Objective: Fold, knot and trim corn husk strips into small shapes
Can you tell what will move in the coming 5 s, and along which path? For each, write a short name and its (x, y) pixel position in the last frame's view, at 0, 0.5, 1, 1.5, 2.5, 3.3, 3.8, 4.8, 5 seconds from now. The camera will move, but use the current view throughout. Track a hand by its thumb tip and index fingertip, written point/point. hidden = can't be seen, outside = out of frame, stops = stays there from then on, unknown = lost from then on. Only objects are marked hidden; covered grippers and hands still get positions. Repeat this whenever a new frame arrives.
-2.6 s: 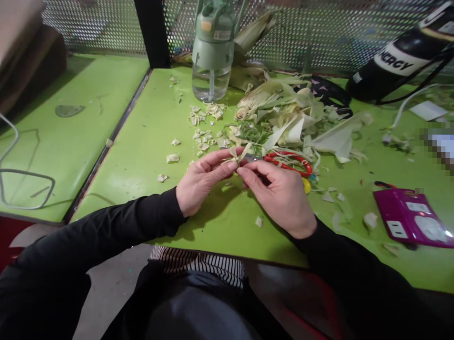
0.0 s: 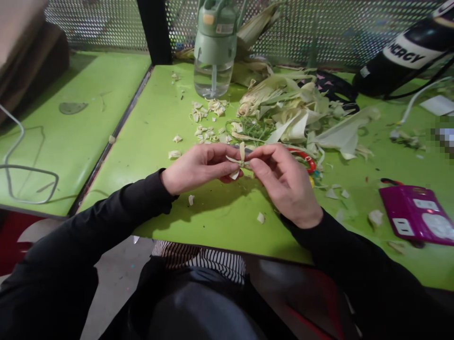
small knotted corn husk bow: (241, 163) (244, 180) (242, 160) (241, 159) (244, 157) (239, 157) (242, 158) (242, 165) (241, 167)
left hand: (243, 171)/(245, 165) (243, 191)/(242, 189) (242, 165)/(247, 156) (243, 164)/(241, 159) (240, 157)/(239, 149) (244, 163)/(239, 154) (247, 166)/(242, 157) (250, 178)/(240, 159) (249, 180)/(241, 162)
right hand: (249, 160)/(247, 158) (242, 171)/(245, 179) (250, 154)/(251, 162) (243, 164)/(244, 175) (255, 162)/(249, 165) (238, 170)/(242, 174) (240, 173)/(245, 183) (244, 162)/(248, 169) (243, 162)/(247, 165)

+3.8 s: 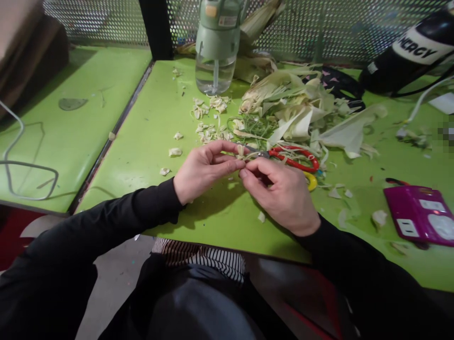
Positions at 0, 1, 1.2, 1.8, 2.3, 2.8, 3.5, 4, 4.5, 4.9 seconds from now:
small knotted corn husk bow: (243, 156) (243, 163) (243, 165) (239, 166) (237, 168) (242, 163) (245, 170) (246, 178) (245, 173) (247, 164)
left hand: (248, 164)/(243, 154) (251, 176)/(242, 157) (250, 178)/(242, 160) (236, 177)/(238, 170) (241, 177)/(242, 170) (242, 167)/(245, 152) (244, 178)/(245, 166) (251, 187)/(242, 181) (254, 183)/(247, 171) (247, 169)/(237, 168)
right hand: (241, 171)/(246, 182) (245, 160)/(250, 167) (245, 160)/(249, 162) (243, 176)/(254, 193) (249, 174)/(269, 196) (240, 168)/(246, 166) (247, 163)/(251, 164) (246, 164)/(252, 168) (249, 158)/(250, 165) (252, 156)/(254, 162)

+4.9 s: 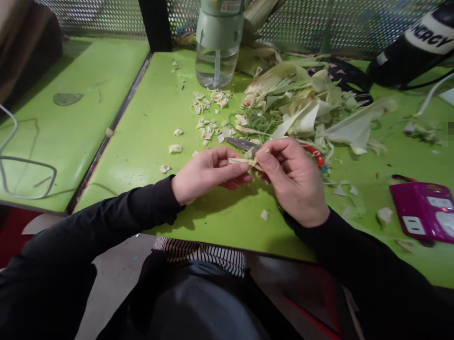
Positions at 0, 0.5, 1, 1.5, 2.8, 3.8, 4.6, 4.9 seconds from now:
small knotted corn husk bow: (250, 161) (249, 161) (249, 159) (254, 159) (245, 149) (250, 156) (250, 160) (254, 166)
left hand: (251, 166)/(240, 165) (251, 159)/(240, 162) (251, 165)/(242, 159) (252, 165)/(246, 162) (252, 151)/(243, 166) (257, 154)/(250, 174) (258, 169)/(247, 173) (261, 173)/(250, 180)
right hand: (257, 152)/(258, 158) (249, 157)/(249, 161) (253, 154)/(252, 154) (250, 157)/(249, 157) (255, 155)/(255, 153) (258, 160)/(256, 160) (256, 173)/(258, 190) (251, 183)/(258, 203)

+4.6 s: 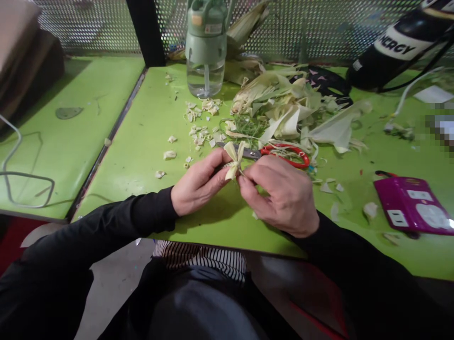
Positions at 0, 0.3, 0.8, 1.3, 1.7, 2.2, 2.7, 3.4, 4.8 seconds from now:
small knotted corn husk bow: (235, 161) (240, 167) (236, 161) (236, 165) (205, 134) (228, 162) (223, 162) (207, 140) (205, 132)
left hand: (239, 169)/(233, 174) (242, 172)/(236, 180) (230, 161)/(238, 177) (233, 168)/(236, 177) (213, 131)/(223, 140) (237, 159)/(241, 177) (238, 164)/(244, 181) (221, 144)/(230, 153) (205, 133)/(209, 145)
right hand: (241, 174)/(245, 189) (237, 183)/(246, 201) (251, 157)/(242, 155) (238, 162)/(236, 161) (349, 106)/(345, 110) (279, 139)/(276, 138) (283, 125)/(287, 125) (279, 109)/(288, 95) (236, 181)/(230, 171)

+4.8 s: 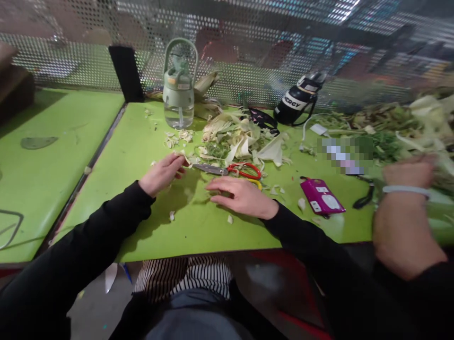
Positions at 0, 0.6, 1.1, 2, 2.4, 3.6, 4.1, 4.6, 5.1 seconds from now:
small knotted corn husk bow: (184, 157) (157, 170) stops
wide pale corn husk leaf: hidden hidden (207, 154) (218, 144) (218, 142) (224, 151) (228, 156) (231, 175) (227, 165)
long pale corn husk strip: hidden hidden hidden (267, 151) (343, 110) (262, 146) (264, 151) (269, 147) (269, 147)
left hand: (184, 157)/(187, 166) (185, 168)/(181, 163) (210, 173)/(204, 174) (214, 158)/(217, 166) (215, 144)/(222, 147) (221, 156)/(219, 162) (222, 159)/(220, 164) (222, 143)/(233, 152) (203, 130)/(221, 140)
right hand: (211, 194)/(206, 186) (248, 160)/(246, 162) (219, 185)/(214, 185) (266, 147)/(266, 159) (309, 127)/(301, 132) (257, 151)/(255, 159) (253, 154)/(253, 150) (235, 186)/(239, 191) (239, 177)/(239, 177)

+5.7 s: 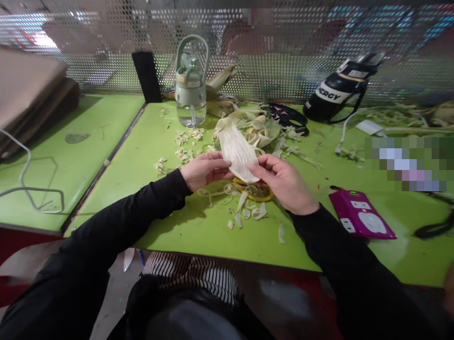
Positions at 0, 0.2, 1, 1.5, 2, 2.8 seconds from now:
wide pale corn husk leaf: (238, 151) (231, 151) (243, 175) (202, 133) (223, 156) (185, 140)
left hand: (230, 164)/(234, 159) (236, 170)/(238, 167) (238, 168)/(239, 171) (202, 131)/(205, 135) (212, 129)/(216, 133) (200, 151)/(200, 151)
right hand: (246, 167)/(248, 169) (243, 168)/(247, 169) (247, 164)/(253, 172) (323, 132)/(311, 142) (230, 184)/(240, 192) (258, 186)/(259, 188)

